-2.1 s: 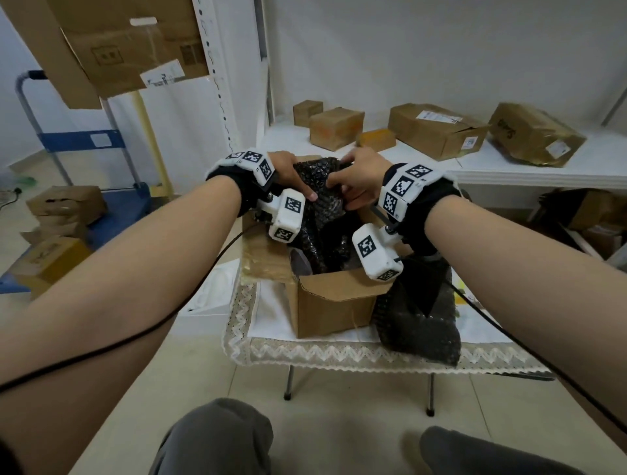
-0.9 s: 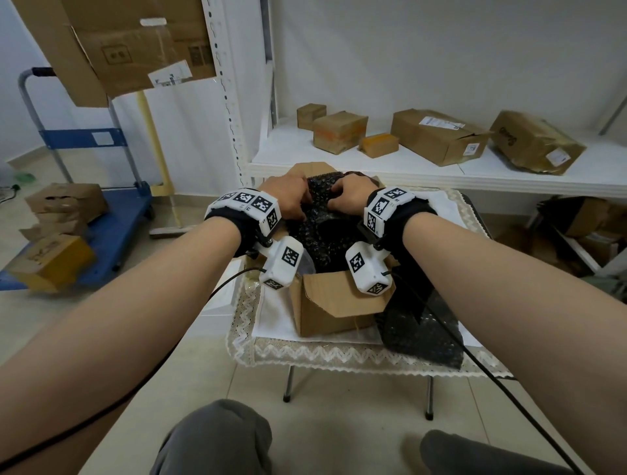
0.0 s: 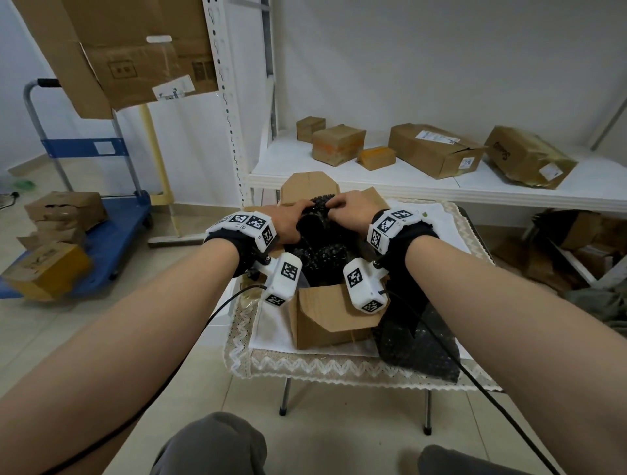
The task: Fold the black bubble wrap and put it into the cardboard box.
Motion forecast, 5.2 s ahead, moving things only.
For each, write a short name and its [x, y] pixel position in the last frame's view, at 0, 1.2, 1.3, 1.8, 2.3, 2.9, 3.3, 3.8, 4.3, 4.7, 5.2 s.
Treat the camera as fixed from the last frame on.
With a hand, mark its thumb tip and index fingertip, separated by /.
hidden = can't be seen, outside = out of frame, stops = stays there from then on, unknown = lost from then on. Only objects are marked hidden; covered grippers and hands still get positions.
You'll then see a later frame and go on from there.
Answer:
black bubble wrap sheet: [321, 238] [321, 254] [322, 255] [325, 247] [326, 272] stops
black bubble wrap sheet: [415, 328] [415, 328] [415, 328] [415, 328] [415, 328] [425, 310] [419, 307] [462, 259] [466, 199] [439, 203] [428, 215]
left hand: [299, 239]/[312, 201] [318, 250]/[313, 237] [319, 248]/[314, 237] [310, 244]/[310, 235] [382, 201]/[387, 198] [415, 227]/[416, 223] [425, 229]/[415, 226] [449, 205]/[428, 221] [445, 157]/[433, 175] [418, 164]/[418, 182] [403, 175]/[382, 186]
right hand: [331, 209]/[329, 209] [305, 239]/[315, 245] [304, 237]/[313, 244] [324, 201]/[327, 212] [446, 240]/[451, 237] [401, 270]/[404, 282] [396, 263]/[397, 272] [464, 213]/[460, 216] [481, 143]/[454, 173] [458, 176]/[445, 202] [432, 213]/[422, 208]

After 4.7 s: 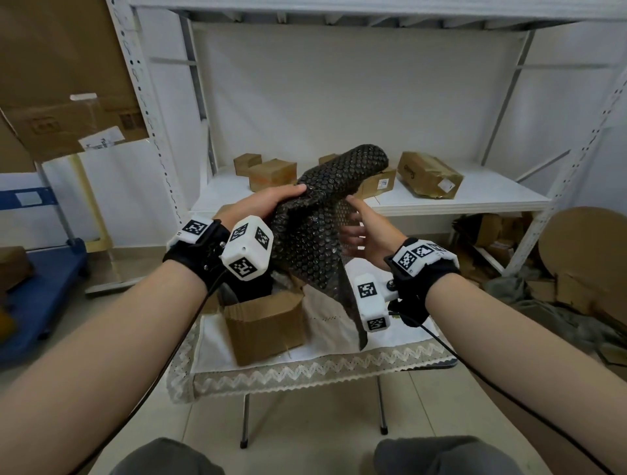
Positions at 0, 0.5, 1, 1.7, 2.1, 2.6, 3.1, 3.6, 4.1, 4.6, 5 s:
black bubble wrap sheet: [315, 220] [312, 230] [313, 247] [314, 251] [314, 250] [313, 246] [321, 250] [322, 258] [316, 260] [329, 275] [327, 267]
left hand: [308, 191]/[314, 205] [300, 201]/[286, 212] [298, 230]/[288, 237] [307, 233]/[300, 244] [298, 226]/[291, 231] [287, 234]/[278, 235] [265, 228]/[279, 238] [284, 245]/[288, 244] [276, 235]/[279, 236] [254, 231]/[258, 235] [279, 243]/[280, 244]
right hand: [344, 198]/[341, 219] [332, 228]/[327, 225] [343, 262]/[344, 273] [348, 270]/[345, 280] [354, 238]/[351, 244] [348, 230]/[346, 232] [365, 232]/[360, 231] [368, 232]/[365, 227] [361, 261]/[356, 245] [396, 246]/[389, 252] [382, 233]/[371, 230]

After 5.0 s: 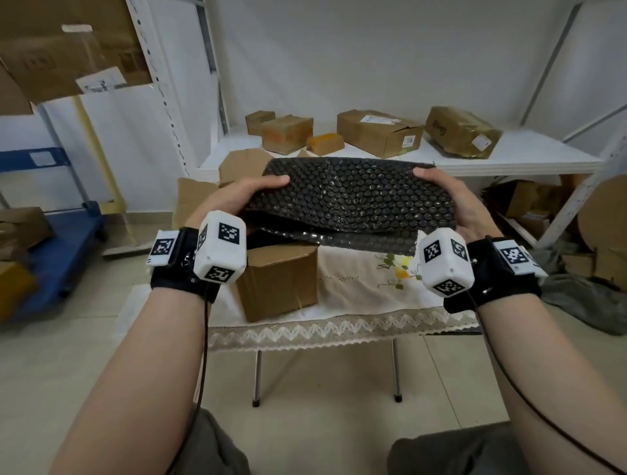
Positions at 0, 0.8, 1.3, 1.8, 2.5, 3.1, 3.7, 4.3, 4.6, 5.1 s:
black bubble wrap sheet: [351, 199] [322, 162] [313, 162] [292, 156] [285, 167] [266, 195] [264, 224] [266, 223] [263, 215] [264, 218]
left hand: [293, 181]/[294, 186] [281, 170]/[277, 168] [222, 138]/[250, 160] [258, 155]/[270, 163] [234, 136]/[269, 159] [233, 180]/[238, 179] [247, 209]/[247, 212] [264, 210]/[248, 234] [275, 242]/[260, 243] [267, 246]/[251, 236]
right hand: [416, 170]/[402, 169] [355, 165]/[353, 153] [351, 157]/[354, 151] [321, 154]/[319, 145] [330, 153]/[318, 150] [293, 179]/[291, 174] [284, 214]/[279, 211] [280, 223]/[276, 230] [276, 222]/[288, 239] [282, 229]/[279, 220]

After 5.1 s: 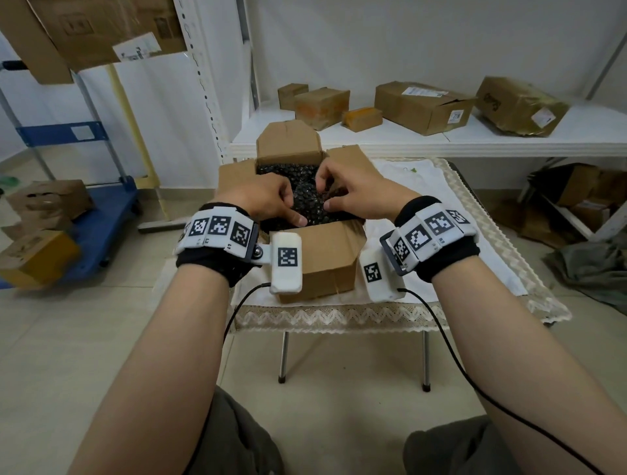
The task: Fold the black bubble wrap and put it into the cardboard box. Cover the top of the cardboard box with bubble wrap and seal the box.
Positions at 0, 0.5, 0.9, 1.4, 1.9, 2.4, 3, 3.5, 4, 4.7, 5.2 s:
black bubble wrap sheet: [306, 194] [303, 193] [302, 192] [312, 199] [329, 194] [312, 200] stops
clear bubble wrap sheet: [411, 180] [411, 180] [411, 180] [411, 180] [411, 180] [411, 180] [430, 190] [481, 168] [473, 93] [383, 105] [373, 125]
left hand: [306, 224]/[290, 213] [300, 213]/[296, 221] [297, 213]/[297, 224] [320, 172]/[322, 173] [335, 238]/[350, 212] [363, 222]/[348, 210] [381, 170]/[369, 168] [384, 157]/[379, 160] [398, 132]/[380, 119] [339, 99]/[338, 105] [314, 134]/[309, 115]
right hand: [324, 206]/[321, 196] [316, 202]/[322, 215] [320, 183]/[318, 218] [364, 147]/[352, 158] [398, 177]/[394, 173] [399, 211]/[398, 219] [425, 193]/[416, 191] [499, 175]/[514, 164] [494, 141]/[513, 113] [425, 122]/[425, 101] [431, 132]/[427, 98]

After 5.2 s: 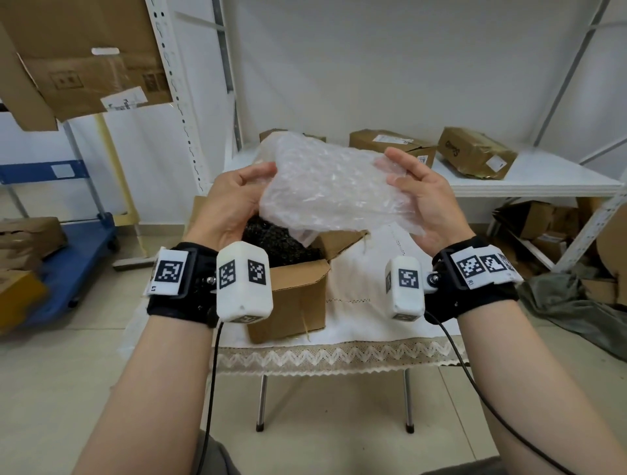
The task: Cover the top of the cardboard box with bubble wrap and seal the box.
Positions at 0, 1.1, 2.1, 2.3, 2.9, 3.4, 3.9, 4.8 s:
clear bubble wrap sheet: [331, 186] [324, 184] [283, 187] [282, 200] [282, 229] [279, 225] [273, 225] [266, 225]
left hand: [284, 186]/[281, 169] [285, 195]/[279, 157] [249, 191]/[221, 154] [240, 195]/[239, 174] [277, 242]/[269, 226] [284, 235]/[270, 244] [271, 234]/[272, 237] [254, 267]/[261, 229]
right hand: [388, 184]/[384, 156] [369, 164]/[357, 174] [339, 175]/[326, 175] [333, 175]/[319, 195] [302, 242]/[300, 233] [303, 214]/[299, 219] [294, 237]/[285, 225] [288, 258]/[285, 252]

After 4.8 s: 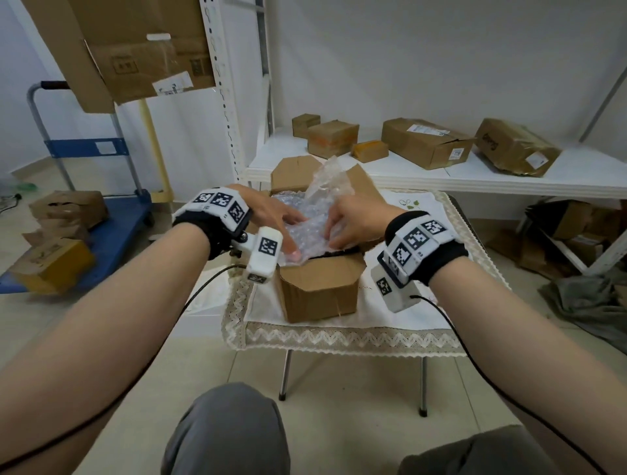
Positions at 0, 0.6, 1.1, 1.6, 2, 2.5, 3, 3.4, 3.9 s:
clear bubble wrap sheet: [313, 215] [314, 218] [321, 216] [321, 219] [318, 224] [315, 234] [315, 236] [314, 233] [313, 230]
left hand: [298, 253]/[302, 217] [295, 268]/[309, 227] [308, 251]/[309, 215] [303, 249]/[307, 207] [309, 260]/[310, 207] [297, 260]/[301, 243] [295, 259]/[299, 239] [308, 265]/[306, 220] [282, 264]/[292, 234]
right hand: [329, 246]/[326, 240] [331, 252]/[328, 242] [342, 251]/[331, 230] [343, 253]/[321, 190] [330, 261]/[310, 200] [330, 263]/[321, 222] [332, 262]/[329, 233] [325, 263]/[327, 232] [358, 258]/[333, 225]

